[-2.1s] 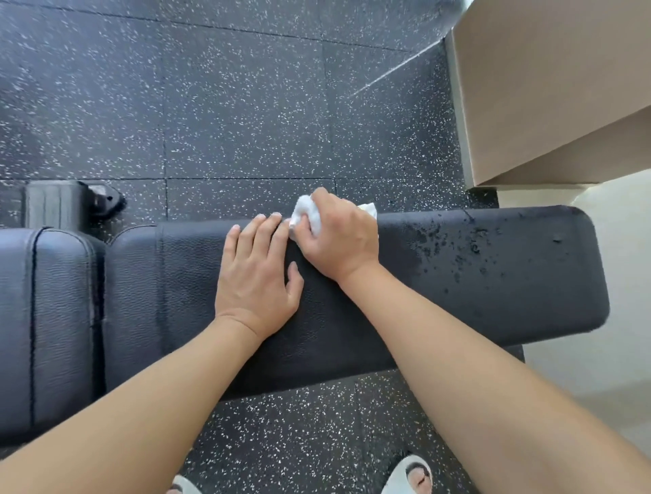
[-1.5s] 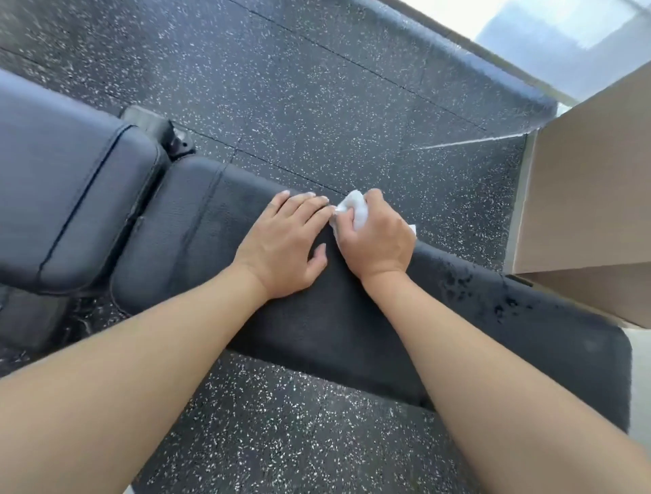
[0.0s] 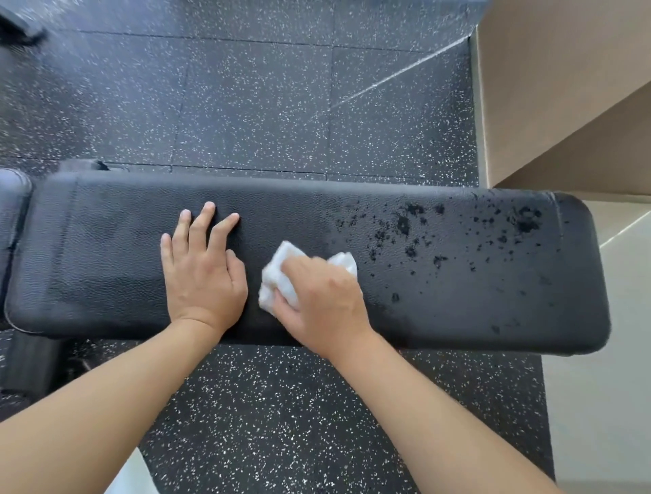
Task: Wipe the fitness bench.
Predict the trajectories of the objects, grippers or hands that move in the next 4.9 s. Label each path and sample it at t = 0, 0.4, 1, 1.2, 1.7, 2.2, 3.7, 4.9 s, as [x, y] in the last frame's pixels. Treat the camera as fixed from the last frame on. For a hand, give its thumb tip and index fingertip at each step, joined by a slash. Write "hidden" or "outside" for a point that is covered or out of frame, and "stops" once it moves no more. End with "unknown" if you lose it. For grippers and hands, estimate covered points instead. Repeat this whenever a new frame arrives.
white cleaning cloth: [297, 276] [296, 212] [310, 297] [305, 244] [283, 231] [272, 172] [289, 175] [313, 169]
right hand: [282, 277]/[299, 287] [278, 216]/[296, 216] [296, 300]/[312, 312] [284, 245]/[302, 246] [262, 232]/[278, 234] [254, 166]/[270, 167] [272, 169]/[286, 174] [295, 157]/[310, 163]

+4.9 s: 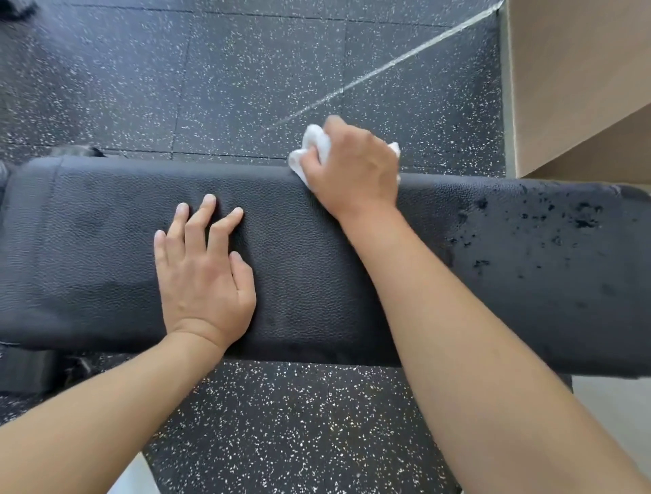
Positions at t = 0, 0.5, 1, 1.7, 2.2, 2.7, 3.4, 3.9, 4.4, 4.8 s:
white cleaning cloth: [332, 155] [389, 269] [165, 259] [437, 331] [435, 271] [429, 201] [450, 286] [436, 250] [435, 270] [514, 166]
left hand: [234, 256]/[229, 213] [234, 258]/[231, 216] [97, 267]/[126, 227] [362, 270]/[374, 237] [374, 238]/[376, 199] stops
right hand: [311, 140]/[328, 147] [375, 261]/[388, 272] [131, 264]/[139, 269] [423, 328]/[438, 336] [420, 272]/[436, 276] [406, 202]/[420, 198] [430, 292]/[441, 284] [421, 253]/[433, 239] [411, 267]/[423, 276] [501, 146]/[510, 159]

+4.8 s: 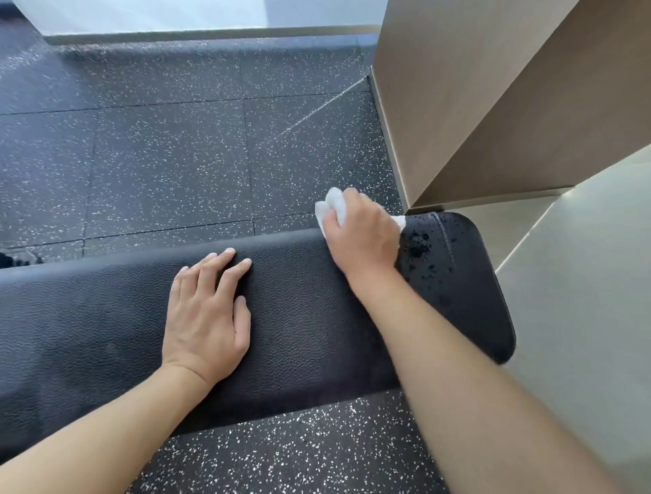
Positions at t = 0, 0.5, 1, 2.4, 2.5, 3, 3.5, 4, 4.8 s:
white cleaning cloth: [348, 215] [382, 211] [273, 229] [354, 330] [288, 330] [412, 333] [150, 374] outside [306, 333]
left hand: [240, 298]/[240, 264] [241, 298]/[240, 264] [240, 297]/[239, 264] [239, 298]/[240, 262] [237, 297]/[240, 261] [238, 297]/[241, 263] [111, 343]/[131, 301] outside [252, 336]/[263, 295]
right hand: [331, 202]/[346, 209] [369, 201]/[379, 211] [249, 226]/[270, 234] [344, 323]/[355, 327] [271, 329]/[285, 334] [404, 323]/[416, 329] [123, 374]/[153, 375] outside [292, 331]/[307, 328]

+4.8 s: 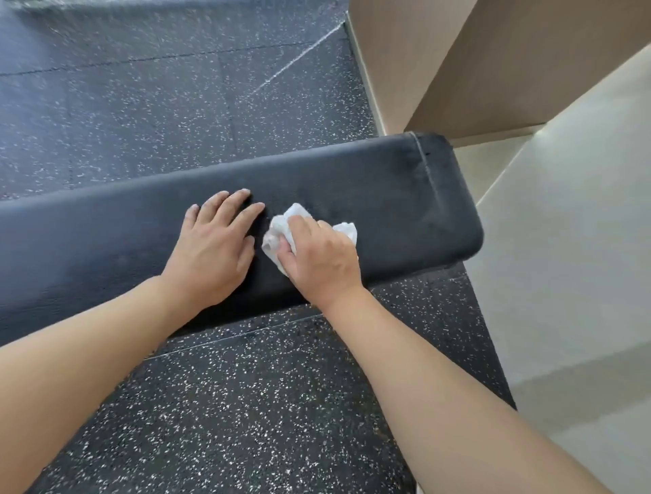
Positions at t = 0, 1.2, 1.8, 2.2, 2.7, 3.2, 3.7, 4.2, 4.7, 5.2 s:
white cleaning cloth: [299, 235] [402, 122] [442, 181] [428, 134] [447, 159] [447, 172] [440, 155] [429, 135] [450, 175] [448, 196]
left hand: [250, 238]/[257, 208] [380, 184]/[382, 153] stops
right hand: [286, 232]/[300, 233] [397, 103]/[409, 112] [433, 170]/[439, 169] [425, 115]/[431, 124] [441, 148]/[452, 152] [442, 175]/[449, 163] [439, 153]/[444, 148] [432, 128]/[436, 127] [449, 177]/[454, 173] [443, 200]/[450, 193]

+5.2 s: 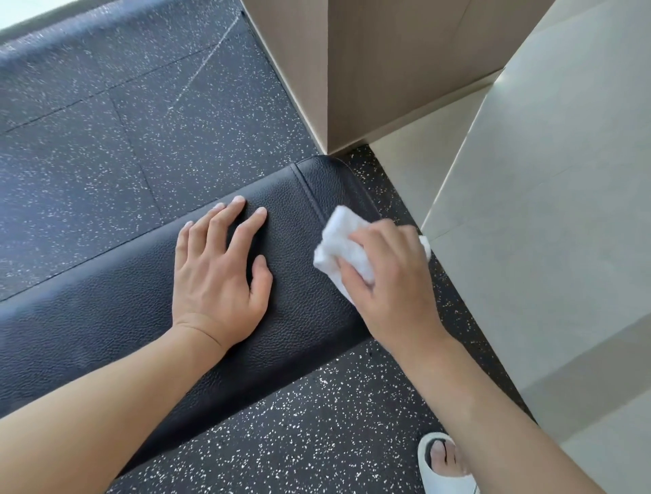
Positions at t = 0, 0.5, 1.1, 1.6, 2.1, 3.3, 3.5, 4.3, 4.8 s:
white cleaning cloth: [352, 249] [297, 157] [289, 275] [27, 375] [309, 283] [323, 245] [296, 196] [299, 207] [299, 212]
left hand: [260, 256]/[256, 211] [260, 257]/[255, 211] [160, 318]/[159, 269] outside [220, 329]/[223, 279] [270, 300]/[266, 257] stops
right hand: [346, 256]/[354, 242] [284, 150]/[301, 153] [272, 277]/[291, 277] outside/[26, 378] [301, 293]/[310, 283] [300, 256]/[325, 242] [274, 208]/[300, 193] [276, 205]/[298, 197] [273, 221]/[298, 205]

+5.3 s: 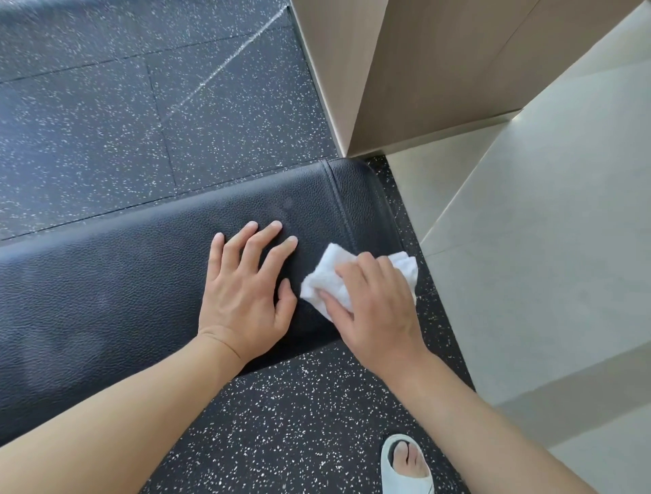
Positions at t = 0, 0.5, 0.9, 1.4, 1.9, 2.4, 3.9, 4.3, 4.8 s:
white cleaning cloth: [347, 279] [336, 180] [394, 307] hidden hidden hidden hidden hidden hidden
left hand: [283, 281]/[285, 240] [286, 282]/[288, 241] [296, 293]/[293, 252] unknown
right hand: [329, 285]/[346, 278] [322, 180]/[342, 169] [385, 299]/[401, 286] unknown

